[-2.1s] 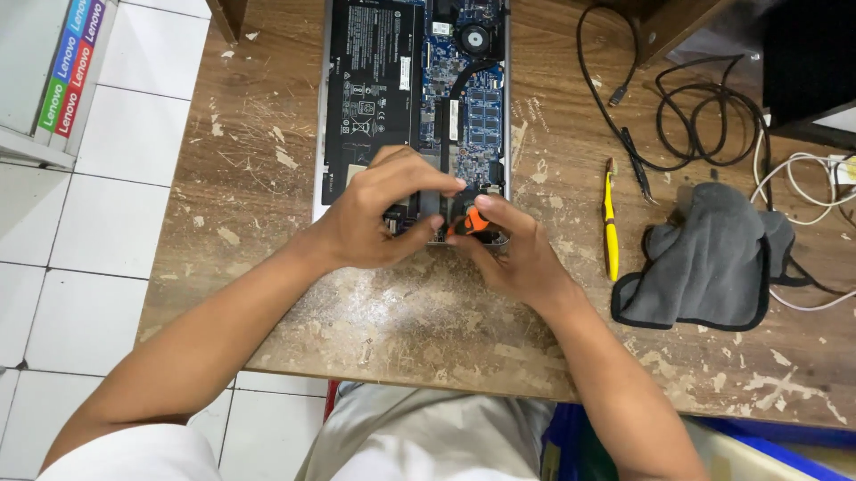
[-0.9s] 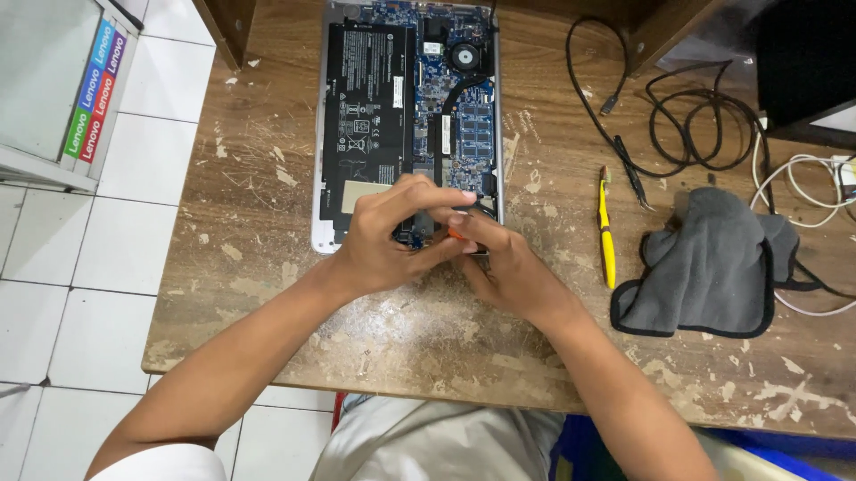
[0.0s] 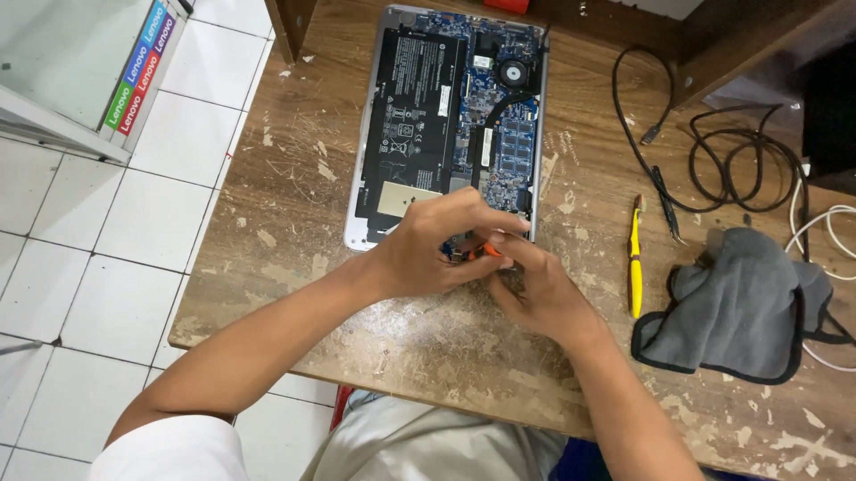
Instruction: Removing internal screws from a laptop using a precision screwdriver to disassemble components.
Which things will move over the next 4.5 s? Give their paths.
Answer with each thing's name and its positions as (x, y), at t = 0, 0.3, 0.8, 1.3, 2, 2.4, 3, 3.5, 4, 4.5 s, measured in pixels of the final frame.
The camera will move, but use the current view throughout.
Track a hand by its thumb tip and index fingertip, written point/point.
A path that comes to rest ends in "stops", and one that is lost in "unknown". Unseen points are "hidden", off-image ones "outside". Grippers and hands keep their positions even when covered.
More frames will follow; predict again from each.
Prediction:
orange and black precision screwdriver: (491, 250) (496, 249) (492, 246) (500, 239) (506, 240) (523, 247) (509, 245) (502, 246) stops
gold rectangular metal plate: (400, 200) (400, 200) (400, 200) (400, 200) (400, 200) (400, 200) (415, 209) stops
left hand: (508, 257)/(527, 223) (500, 257)/(534, 223) (510, 262)/(521, 203) (519, 260)/(523, 208) (425, 231)/(439, 189) (391, 233)/(436, 185) (410, 228)/(427, 196) (397, 222)/(406, 207) (397, 215)/(402, 210) (402, 217)/(405, 210)
right hand: (478, 274)/(485, 235) (481, 264)/(496, 231) (485, 264)/(489, 227) (482, 262)/(494, 223) (499, 254)/(527, 212) (500, 258)/(556, 232) (498, 253)/(530, 246) (499, 253)/(515, 252) stops

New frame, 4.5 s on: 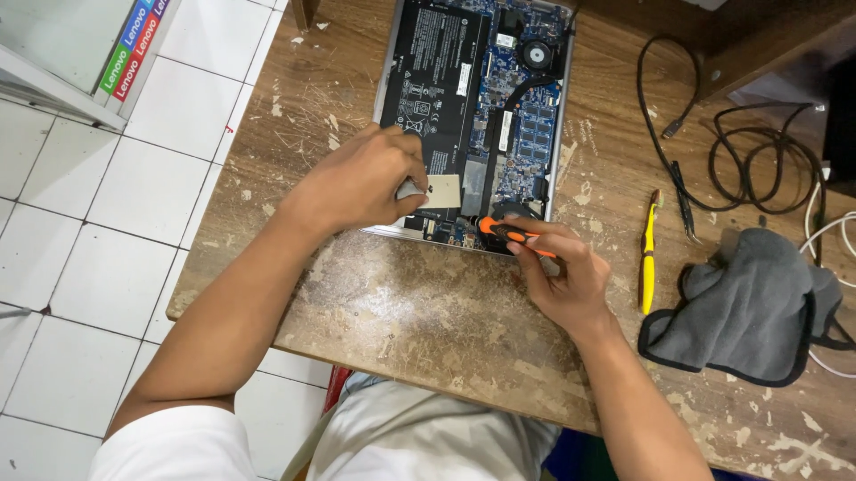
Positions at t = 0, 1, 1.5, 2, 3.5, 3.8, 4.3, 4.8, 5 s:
orange and black precision screwdriver: (515, 234) (518, 233) (565, 226) (572, 228) (579, 226) (574, 225) (568, 226) stops
left hand: (413, 200)/(416, 193) (427, 198)/(426, 195) (465, 190)/(469, 191) (486, 199)/(487, 199) (476, 208)/(483, 200) (479, 216)/(484, 202) (482, 216)/(480, 212) (489, 217)/(486, 216) (490, 218)/(486, 217)
right hand: (512, 243)/(530, 243) (519, 243)/(537, 243) (572, 232)/(598, 225) (582, 236)/(617, 230) (571, 226)/(608, 218) (578, 225)/(607, 218) (569, 226)/(599, 217) (566, 224)/(597, 209) (568, 221)/(597, 209)

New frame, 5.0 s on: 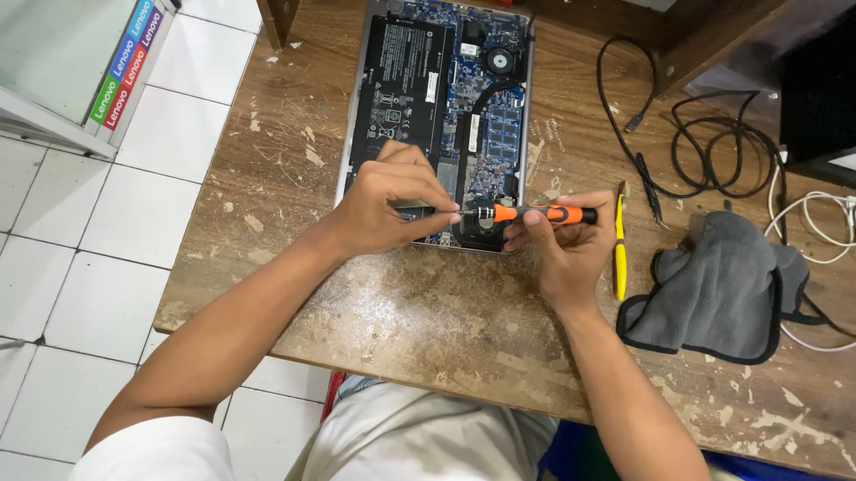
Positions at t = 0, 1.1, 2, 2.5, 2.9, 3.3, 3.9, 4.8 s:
orange and black precision screwdriver: (535, 215) (533, 209) (519, 206) (519, 206) (518, 206) (524, 198) (510, 165) (457, 211)
left hand: (458, 216)/(454, 214) (431, 127)/(441, 131) (483, 10)/(471, 22) (467, 11)/(455, 29) (471, 16)/outside (423, 104)/(436, 71) (419, 159)/(429, 142) (418, 193)/(412, 194)
right hand: (534, 214)/(562, 202) (532, 215)/(586, 182) (508, 210)/(560, 174) (508, 210)/(562, 173) (508, 209)/(560, 170) (514, 201)/(569, 176) (502, 179)/(556, 119) (450, 227)/(484, 178)

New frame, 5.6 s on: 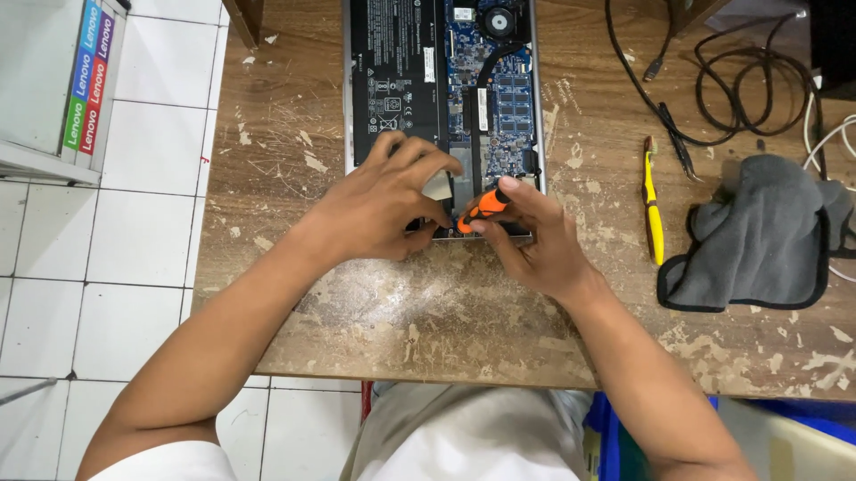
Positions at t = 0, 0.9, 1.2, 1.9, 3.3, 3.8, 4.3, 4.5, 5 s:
orange and black precision screwdriver: (484, 208) (469, 219) (470, 217) (474, 213) (468, 219) stops
left hand: (424, 241)/(437, 233) (442, 197)/(443, 199) (451, 203)/(467, 186) (476, 222)/(490, 186) (436, 208)/(464, 178) (446, 206)/(469, 185) (450, 207)/(469, 187) (448, 205)/(470, 185) (460, 229)/(467, 188)
right hand: (480, 222)/(504, 178) (464, 239)/(470, 204) stops

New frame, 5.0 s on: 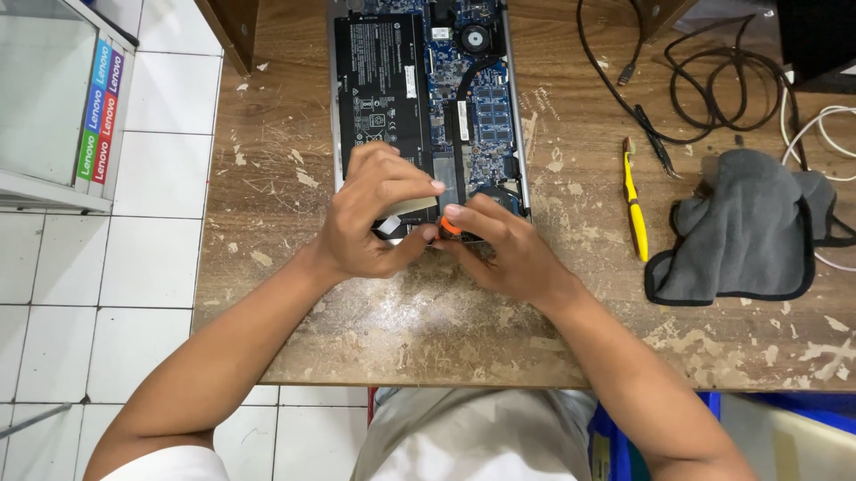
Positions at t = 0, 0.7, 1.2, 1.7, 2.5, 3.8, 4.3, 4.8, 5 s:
left hand: (439, 233)/(443, 194) (455, 230)/(451, 204) (459, 246)/(451, 190) (413, 224)/(443, 180) (409, 222)/(441, 181) (419, 233)/(443, 185) (438, 229)/(449, 198) stops
right hand: (449, 244)/(446, 207) (451, 246)/(442, 212) (457, 246)/(443, 210) (453, 238)/(455, 192) (447, 244)/(447, 198) (446, 241)/(443, 208) (451, 247)/(448, 208) stops

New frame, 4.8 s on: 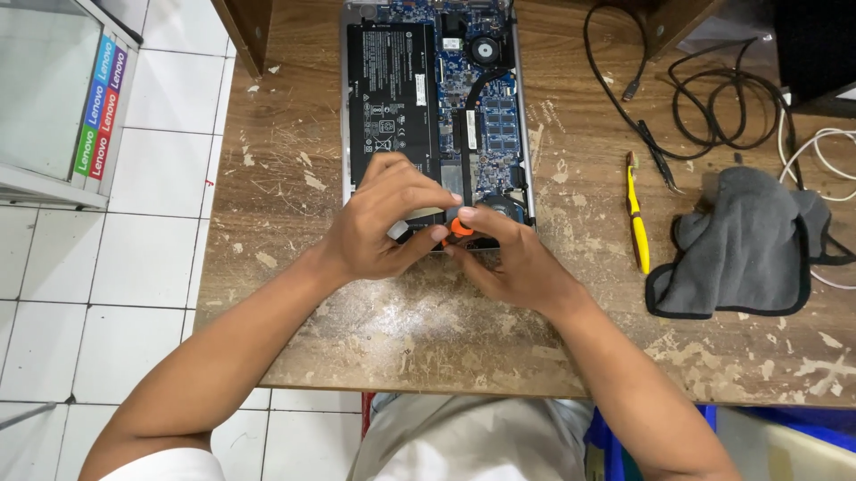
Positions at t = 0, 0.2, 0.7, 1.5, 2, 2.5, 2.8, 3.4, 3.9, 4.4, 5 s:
orange and black precision screwdriver: (460, 228) (460, 227) (459, 229) (458, 233) (458, 234) (456, 234) (465, 224) (497, 206) (493, 205) (492, 205) (488, 212)
left hand: (450, 232)/(462, 207) (450, 230)/(461, 205) (450, 230)/(461, 206) (449, 233)/(461, 206) (444, 219)/(458, 200) (426, 221)/(444, 179) (410, 221)/(437, 180) (409, 225)/(446, 178) (405, 208)/(440, 183) (406, 206)/(445, 167) (405, 213)/(443, 164)
right hand: (461, 251)/(460, 213) (461, 251)/(462, 210) (460, 253)/(460, 213) (454, 254)/(453, 222) (452, 253)/(450, 221) (457, 255)/(456, 221) (456, 250)/(466, 205) (477, 229)/(531, 178) (476, 225)/(528, 172) (477, 226)/(528, 173) (474, 238)/(518, 184)

